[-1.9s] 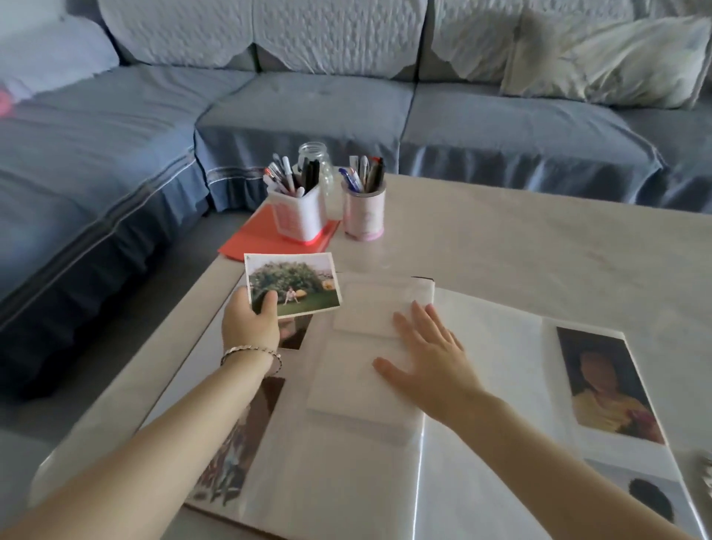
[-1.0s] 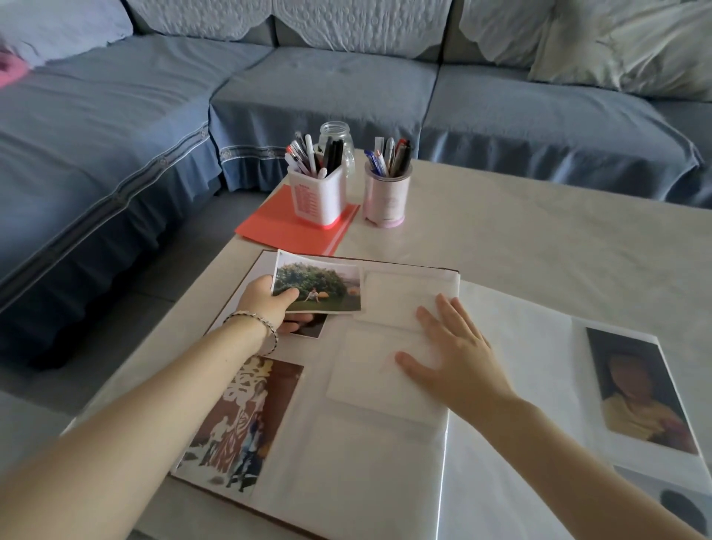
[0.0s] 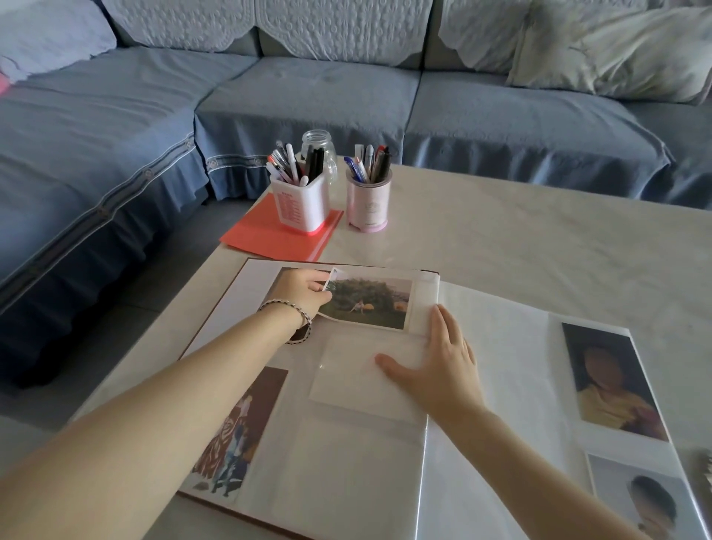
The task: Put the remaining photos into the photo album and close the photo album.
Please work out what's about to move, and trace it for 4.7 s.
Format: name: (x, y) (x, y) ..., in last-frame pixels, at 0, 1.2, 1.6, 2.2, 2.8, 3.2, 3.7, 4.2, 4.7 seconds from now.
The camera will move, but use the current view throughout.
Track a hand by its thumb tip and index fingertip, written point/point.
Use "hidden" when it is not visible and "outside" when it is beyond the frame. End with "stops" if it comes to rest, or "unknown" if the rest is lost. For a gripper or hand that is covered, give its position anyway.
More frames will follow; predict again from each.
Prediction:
photo of a green lawn and trees: (366, 299) (378, 304) (377, 304) (379, 303) (395, 289) (393, 290) (388, 297) (388, 304) (388, 304)
photo album page with clear sleeves: (325, 390) (325, 390) (325, 390) (328, 385) (332, 366) (330, 365) (325, 373) (318, 387) (318, 387)
left hand: (327, 292)/(330, 274) (348, 299)/(333, 289) (344, 295)/(331, 300) (338, 299)/(337, 304) (351, 257)/(346, 261) (347, 260)/(341, 269) (342, 269)/(334, 276) (446, 365)/(453, 359) (589, 476)/(553, 408)
right hand: (374, 353)/(430, 297) (375, 351)/(428, 294) (375, 350)/(431, 293) (377, 351)/(431, 296) (377, 373)/(425, 306) (382, 371)/(432, 301) (395, 365)/(423, 307) (523, 432)/(509, 409) outside

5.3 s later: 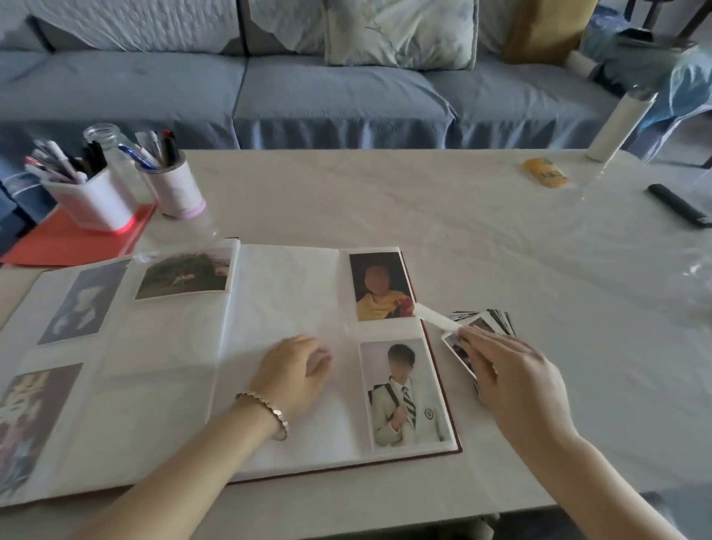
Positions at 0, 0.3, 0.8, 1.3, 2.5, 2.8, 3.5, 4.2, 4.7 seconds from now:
photo of a green lawn and trees: (185, 273) (185, 273) (185, 273) (185, 273) (185, 273) (185, 273) (185, 273) (185, 273) (176, 248)
wedding couple photo: (443, 320) (254, 349) outside outside (103, 340) (113, 342) (132, 339) (127, 339) (90, 316)
photo album page with clear sleeves: (117, 362) (117, 362) (117, 362) (117, 362) (117, 362) (117, 362) (117, 362) (113, 371) (90, 352)
left hand: (333, 352)/(329, 345) (267, 345)/(273, 343) outside/(1, 350) outside (97, 317)/(97, 322) (71, 339)/(85, 337) (113, 334)/(107, 328) (107, 336)/(103, 348) (82, 294)/(73, 300)
right hand: (469, 349)/(461, 340) (294, 370)/(287, 361) (183, 378)/(201, 318) (182, 382)/(200, 325) (187, 384)/(203, 324) (186, 382)/(203, 323) (187, 382)/(211, 316) (185, 384)/(218, 310) (183, 376)/(210, 306)

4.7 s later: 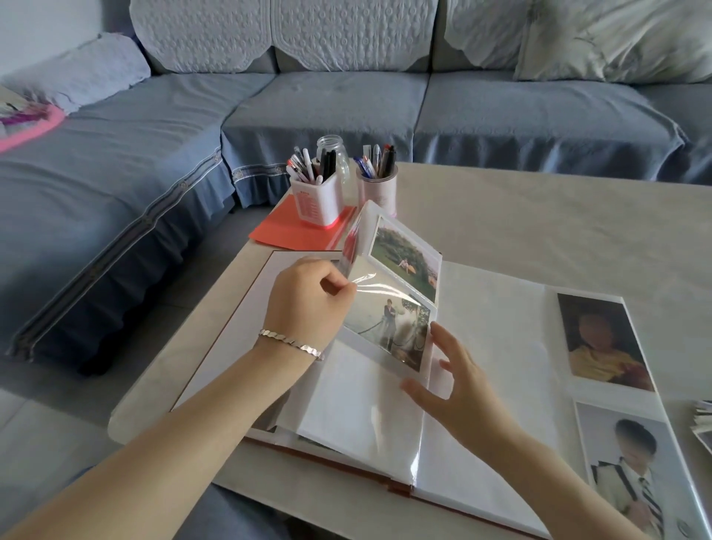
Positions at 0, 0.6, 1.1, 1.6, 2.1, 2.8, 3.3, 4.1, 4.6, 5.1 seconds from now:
photo of a green lawn and trees: (405, 258) (405, 254) (395, 234) (392, 231) (393, 253) (406, 263) (430, 257) (394, 279) stops
wedding couple photo: (386, 318) (390, 314) (389, 325) (390, 326) (384, 326) (393, 324) (421, 303) (385, 336) stops
photo album page with clear sleeves: (345, 340) (348, 339) (343, 340) (343, 339) (341, 340) (345, 333) (399, 336) (327, 354) stops
left hand: (342, 286)/(338, 291) (358, 287)/(349, 293) (363, 288)/(346, 287) (360, 292)/(340, 294) (348, 292)/(343, 286) (339, 319)/(342, 320) (392, 330)/(376, 334) (368, 374)/(373, 334) (420, 365)/(410, 337) (481, 433)/(482, 412)
right hand: (400, 382)/(425, 320) (409, 325)/(393, 279) (395, 284)/(342, 276) (371, 280)/(354, 287) (411, 309)/(374, 286) (345, 429)/(326, 337) (440, 391)/(398, 339) (394, 388)/(407, 342) (576, 414)/(569, 381) outside

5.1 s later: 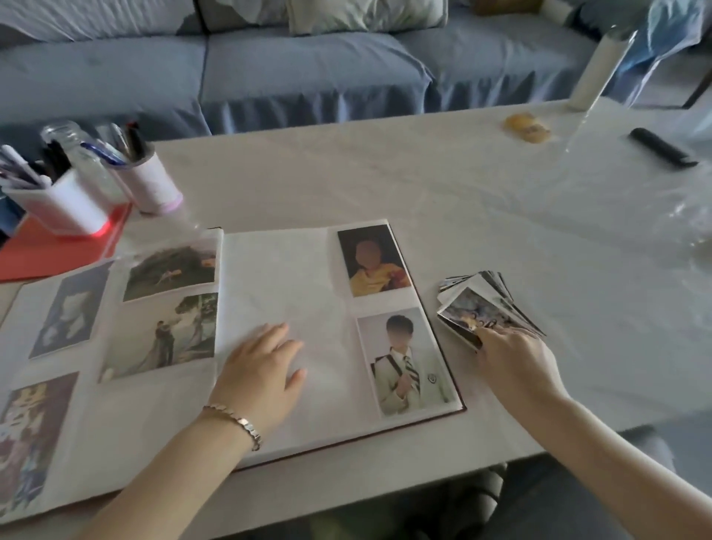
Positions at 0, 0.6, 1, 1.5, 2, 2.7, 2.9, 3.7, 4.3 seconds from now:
group photo with rocky background: (478, 315) (278, 332) (18, 371) outside outside outside outside (67, 449) (82, 448)
left hand: (292, 378)/(292, 360) (274, 335)/(273, 332) (41, 372)/(42, 369) outside outside outside outside (46, 428)/(54, 419) (87, 432)/(72, 431)
right hand: (490, 345)/(480, 343) (300, 376)/(281, 370) (176, 397)/(161, 356) (143, 411)/(140, 362) (175, 421)/(185, 387) (173, 419)/(184, 383) (173, 419)/(182, 384) (196, 364)/(190, 341) (204, 358)/(190, 339)

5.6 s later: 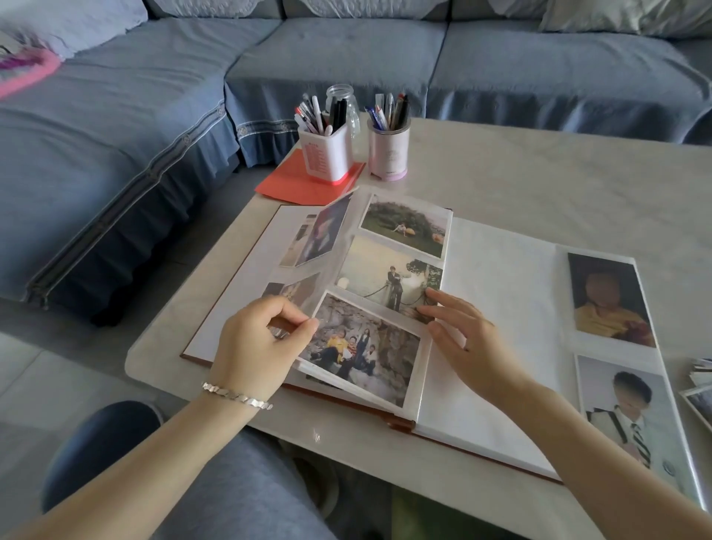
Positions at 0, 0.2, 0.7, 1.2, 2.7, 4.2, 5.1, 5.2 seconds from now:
photo of bare tree branches: hidden hidden hidden hidden outside (704, 351) (634, 271) (614, 279)
left hand: (316, 322)/(308, 326) (323, 318)/(314, 320) (326, 320)/(317, 314) (324, 316)/(314, 304) (367, 315)/(371, 293) (654, 348)/(652, 345) (525, 293)/(493, 289) (524, 293)/(496, 280)
right hand: (428, 321)/(412, 305) (428, 322)/(413, 308) (424, 321)/(409, 306) (423, 329)/(412, 305) (448, 352)/(426, 338) (698, 378)/(679, 363) (640, 286)/(666, 318) (626, 292)/(644, 322)

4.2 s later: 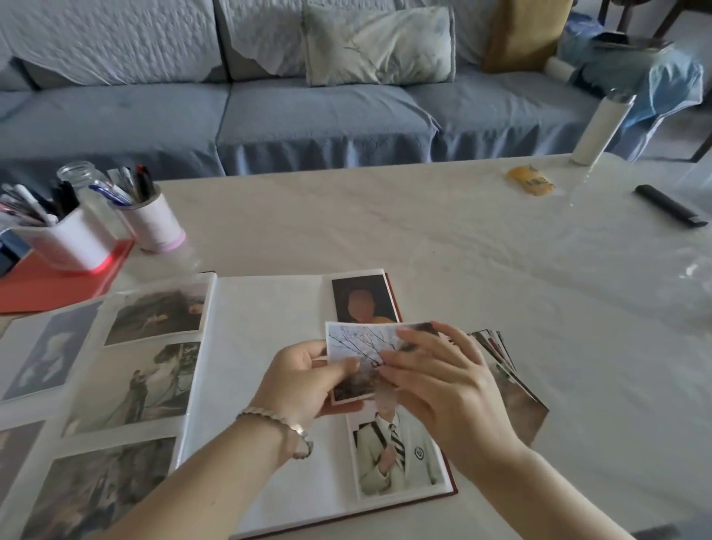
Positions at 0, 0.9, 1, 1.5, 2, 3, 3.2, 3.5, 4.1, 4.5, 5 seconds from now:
photo of bare tree branches: (373, 354) (359, 288) (351, 299) (311, 300) (304, 303) (277, 305) (276, 304) (275, 304) (264, 306) stops
left hand: (360, 358)/(361, 355) (295, 331)/(283, 332) (295, 331)/(281, 324) (297, 346)/(283, 334) (276, 341)/(253, 306) (245, 355)/(232, 311) (243, 355)/(233, 310) (244, 355)/(233, 313) (249, 353)/(232, 310) (245, 354)/(241, 312) (258, 347)/(252, 318)
right hand: (379, 377)/(380, 364) (376, 294)/(395, 316) (370, 302)/(386, 324) (326, 303)/(334, 314) (340, 300)/(334, 303) (311, 300)/(321, 306) (311, 298)/(316, 304) (315, 292)/(316, 301) (308, 294)/(307, 301) (322, 296)/(316, 298) (345, 309)/(336, 305)

